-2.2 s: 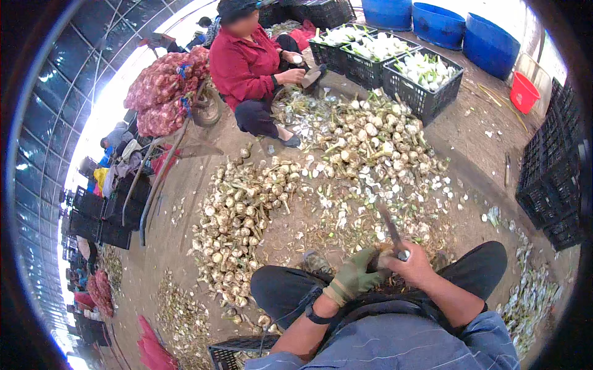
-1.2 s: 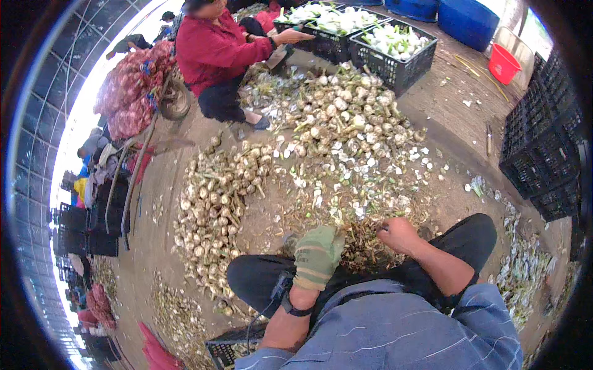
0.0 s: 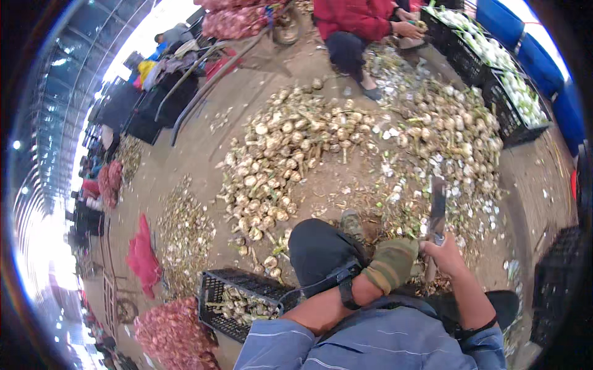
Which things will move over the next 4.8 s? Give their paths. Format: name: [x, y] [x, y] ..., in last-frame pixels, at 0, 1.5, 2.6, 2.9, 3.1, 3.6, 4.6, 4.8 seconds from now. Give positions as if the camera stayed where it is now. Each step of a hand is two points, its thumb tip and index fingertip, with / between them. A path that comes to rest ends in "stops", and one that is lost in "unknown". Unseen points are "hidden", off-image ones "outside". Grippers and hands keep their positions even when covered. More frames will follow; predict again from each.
broad-bladed knife: [437, 211] [442, 258] [416, 273] [436, 249] [449, 261] [464, 235] [456, 238] [464, 237]
garlic bulb with stalk: hidden [235, 173] [433, 254] [437, 275] [441, 263] [422, 254] [411, 243] [419, 250]
left hand: [419, 265]/[415, 245] [234, 172]/[232, 173] [430, 282]/[439, 254] [436, 293]/[443, 283] [442, 283]/[446, 268] [429, 262]/[429, 238] [419, 245]/[419, 230] [427, 258]/[426, 239]
right hand: [425, 241]/[430, 236] [433, 262]/[441, 263] [428, 286]/[441, 278] [441, 271]/[445, 271] [445, 267]/[445, 267] [451, 257]/[446, 262] stops

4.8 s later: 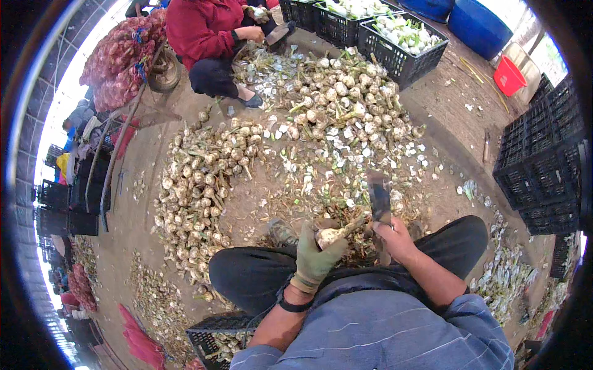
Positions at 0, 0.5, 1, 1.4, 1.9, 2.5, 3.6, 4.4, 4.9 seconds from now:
broad-bladed knife: [380, 199] [368, 232] [370, 178] [395, 113] [379, 187] [358, 177] [339, 248] [335, 264] [334, 259]
garlic bulb with stalk: [329, 239] [332, 252] [358, 230] hidden hidden hidden hidden hidden hidden
garlic bulb with stalk: hidden hidden hidden [217, 279] [247, 272] [159, 249] [329, 228] [331, 241] [326, 242]
left hand: [342, 241]/[332, 224] [344, 246]/[337, 240] [346, 249]/[325, 222] [199, 273]/[196, 273] [248, 278]/[250, 278] [186, 255]/[174, 239] [347, 255]/[343, 234] [337, 257]/[339, 237] [339, 261]/[341, 243]
right hand: [373, 225]/[372, 231] [376, 237]/[383, 239] [360, 202]/[365, 203] [380, 132]/[384, 135] [380, 207]/[385, 204] [363, 201]/[374, 187] [361, 260]/[369, 245] [358, 267]/[364, 249] [353, 263]/[361, 245]

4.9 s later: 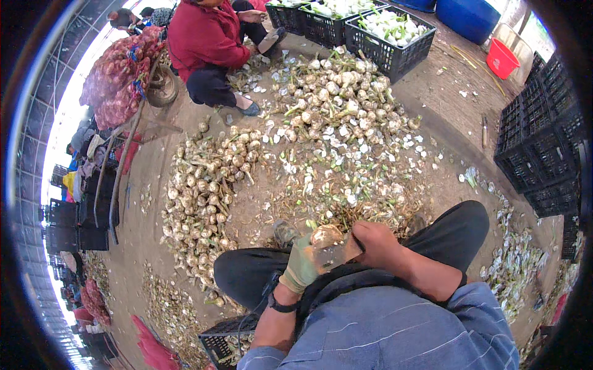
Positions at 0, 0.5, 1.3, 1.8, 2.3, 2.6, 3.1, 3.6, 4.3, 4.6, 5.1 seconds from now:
broad-bladed knife: [335, 253] [351, 213] [371, 210] [391, 178] [363, 219] [337, 219] [371, 197] [370, 205] [370, 211] [308, 180] [316, 159]
garlic bulb with stalk: [326, 238] [328, 243] [329, 235] [367, 212] [339, 240] [339, 241] [319, 169] hidden hidden hidden hidden
garlic bulb with stalk: hidden hidden hidden hidden hidden hidden hidden hidden [214, 221] [244, 202] [297, 204]
left hand: [338, 255]/[340, 237] [342, 259]/[342, 241] [345, 251]/[340, 234] [341, 223]/[328, 205] [342, 222]/[339, 219] [344, 225]/[341, 223] [298, 156]/[317, 154] [237, 174]/[239, 175] [210, 230]/[213, 228] [230, 214]/[232, 205] [298, 219]/[288, 188]
right hand: [354, 257]/[361, 239] [367, 224]/[373, 220] [370, 225]/[379, 224] [365, 223]/[371, 203] [364, 230]/[365, 227] [361, 228]/[366, 225] [380, 217]/[382, 218] [380, 221]/[385, 222] [378, 224]/[385, 226] [313, 201]/[321, 206] [304, 198]/[312, 197]

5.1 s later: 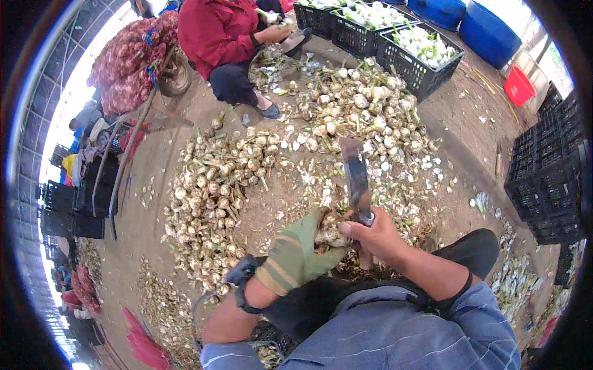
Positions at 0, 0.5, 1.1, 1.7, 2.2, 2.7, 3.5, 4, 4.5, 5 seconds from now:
broad-bladed knife: [357, 183] [366, 268] [366, 277] [379, 240] [388, 229] [395, 224] [389, 249] [393, 226] [390, 234] [387, 233]
garlic bulb with stalk: [334, 229] [360, 247] [365, 259] [359, 279] [374, 266] [353, 262] [347, 261] hidden hidden hidden
left hand: [335, 246]/[325, 212] [375, 269]/[364, 237] [381, 278]/[379, 261] [374, 279]/[369, 270] [388, 275]/[377, 251] [364, 256]/[358, 246] [353, 252]/[348, 241] [339, 126]/[341, 126] [216, 213]/[201, 209] [225, 208]/[230, 206]
right hand: [343, 224]/[347, 221] [386, 276]/[394, 259] [387, 282]/[392, 266] [392, 253]/[395, 253] [378, 262]/[378, 260] [399, 247]/[398, 250] [392, 255]/[395, 252] [401, 248]/[401, 248] [401, 251]/[404, 252] [384, 245]/[392, 243]

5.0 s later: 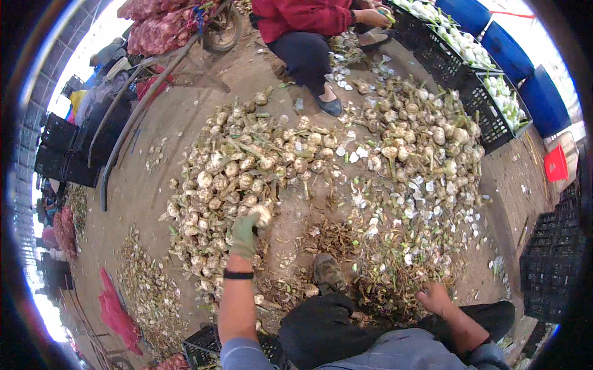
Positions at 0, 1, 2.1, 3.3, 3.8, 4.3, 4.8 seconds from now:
broad-bladed knife: [423, 282] [360, 255] [402, 242] [367, 242] [388, 247] [400, 261] [388, 248]
garlic bulb with stalk: [260, 216] [361, 243] [364, 244] [352, 261] [407, 144] hidden hidden
left hand: [257, 213]/[261, 209] [359, 253]/[365, 240] [371, 254]/[368, 244] [363, 245]/[364, 244] [372, 169]/[366, 164] [278, 194]/[263, 192] [326, 233]/[330, 229]
right hand: [418, 294]/[424, 292] [375, 267]/[384, 257] [395, 250]/[400, 249] [377, 252]/[382, 252] [398, 261]/[402, 262] [399, 270]/[405, 269] [391, 259]/[398, 263]

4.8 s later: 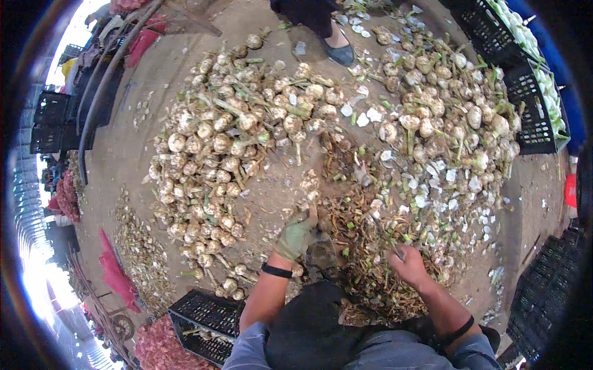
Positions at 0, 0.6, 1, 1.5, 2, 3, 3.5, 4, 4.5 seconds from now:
broad-bladed knife: [387, 240] [387, 202] [379, 251] [356, 248] [355, 252] [385, 240] [394, 213] [377, 240] [376, 236]
garlic bulb with stalk: [309, 183] [363, 231] [358, 229] [354, 233] [355, 238] [356, 247] [371, 247] [349, 239] [346, 243]
left hand: [315, 213]/[321, 208] [364, 244]/[368, 229] [358, 243]/[364, 233] [355, 246]/[361, 238] [357, 256]/[363, 245] [362, 258]/[363, 245] [360, 253]/[357, 230] [355, 237]/[354, 226] [354, 232]/[351, 225]
right hand: [388, 255]/[396, 259] [375, 232]/[374, 227] [375, 254]/[383, 253] [371, 265]/[382, 255] [368, 266]/[378, 254] [388, 255]/[396, 254] [373, 244]/[379, 240] [365, 250]/[376, 247] [378, 243]/[384, 244]

